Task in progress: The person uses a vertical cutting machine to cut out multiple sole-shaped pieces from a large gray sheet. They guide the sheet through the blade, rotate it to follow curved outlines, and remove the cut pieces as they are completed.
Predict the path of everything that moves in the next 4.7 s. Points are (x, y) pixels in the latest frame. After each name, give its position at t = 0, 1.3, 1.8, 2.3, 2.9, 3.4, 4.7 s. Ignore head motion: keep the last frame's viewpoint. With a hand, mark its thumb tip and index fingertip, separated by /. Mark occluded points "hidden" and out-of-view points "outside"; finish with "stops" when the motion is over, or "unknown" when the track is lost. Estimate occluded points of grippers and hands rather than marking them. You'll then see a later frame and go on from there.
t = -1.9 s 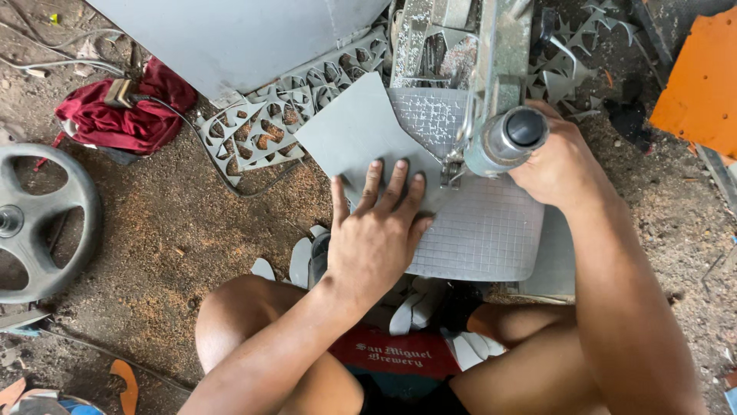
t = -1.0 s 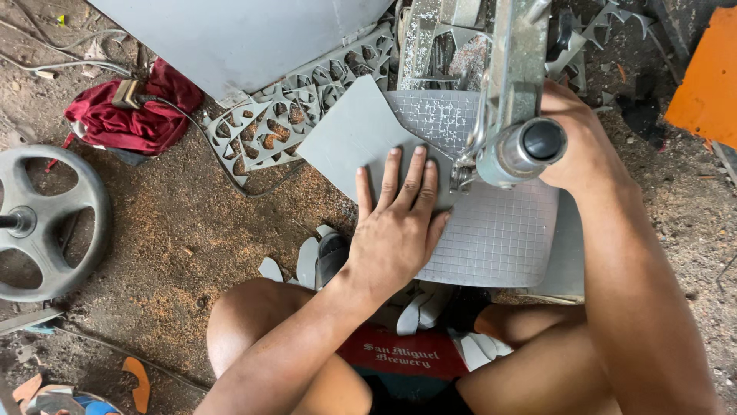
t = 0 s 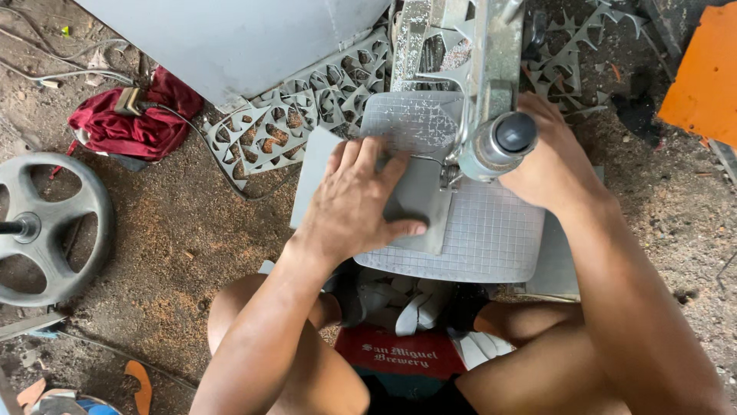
gray sheet with jagged cut-out edge: (409, 190) (451, 226) (448, 222) (448, 217) (448, 209) (449, 200) (452, 189)
left hand: (419, 235)/(402, 154) (443, 289)/(414, 216) (439, 276)/(421, 218) (439, 264)/(424, 210) (440, 253)/(425, 198) (441, 241)/(425, 189) (453, 218)/(428, 162)
right hand: (482, 152)/(478, 134) (489, 265)/(494, 227) (485, 253)/(494, 217) (485, 242)/(492, 208) (492, 233)/(493, 197) (494, 226)/(494, 189) (494, 203)/(485, 182)

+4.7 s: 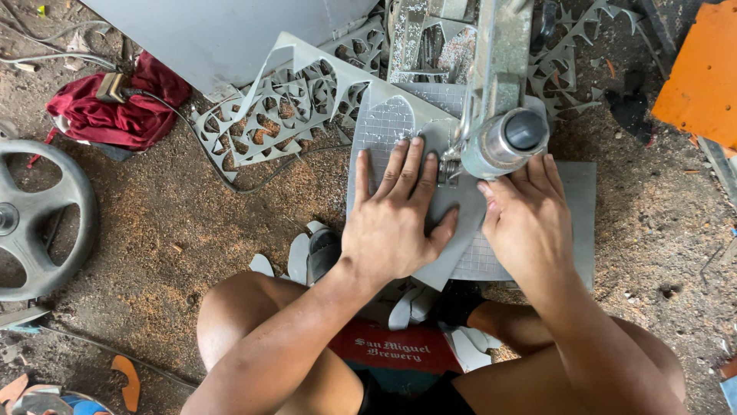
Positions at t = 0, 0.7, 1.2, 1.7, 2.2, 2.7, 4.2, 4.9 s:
gray sheet with jagged cut-out edge: (449, 184) (441, 182) (435, 182) (435, 184) (436, 175) (438, 170) (437, 156) (435, 149)
left hand: (450, 214)/(426, 156) (459, 236)/(413, 149) (400, 266)/(402, 206) (409, 267)/(407, 209) (416, 258)/(411, 202) (414, 249)/(412, 193) (422, 236)/(419, 176) (427, 230)/(420, 170)
right hand: (492, 199)/(483, 177) (496, 167)/(501, 130) (450, 276)/(482, 218) (457, 271)/(483, 218) (463, 264)/(482, 214) (462, 257)/(480, 212) (468, 236)/(480, 206) (476, 223)/(485, 199)

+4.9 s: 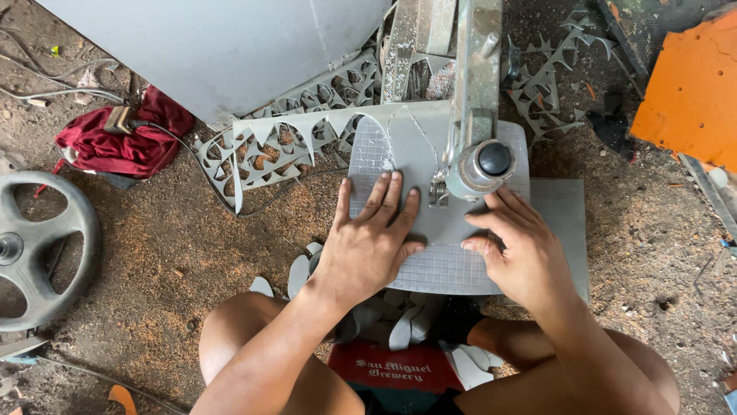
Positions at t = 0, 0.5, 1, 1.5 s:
gray sheet with jagged cut-out edge: (426, 173) (423, 166) (414, 162) (406, 161)
left hand: (421, 248)/(413, 193) (429, 241)/(414, 189) (413, 236)/(407, 186) (401, 221)/(403, 187)
right hand: (467, 241)/(474, 218) (473, 227)/(482, 203) (475, 208)/(484, 179) (483, 180)/(490, 153)

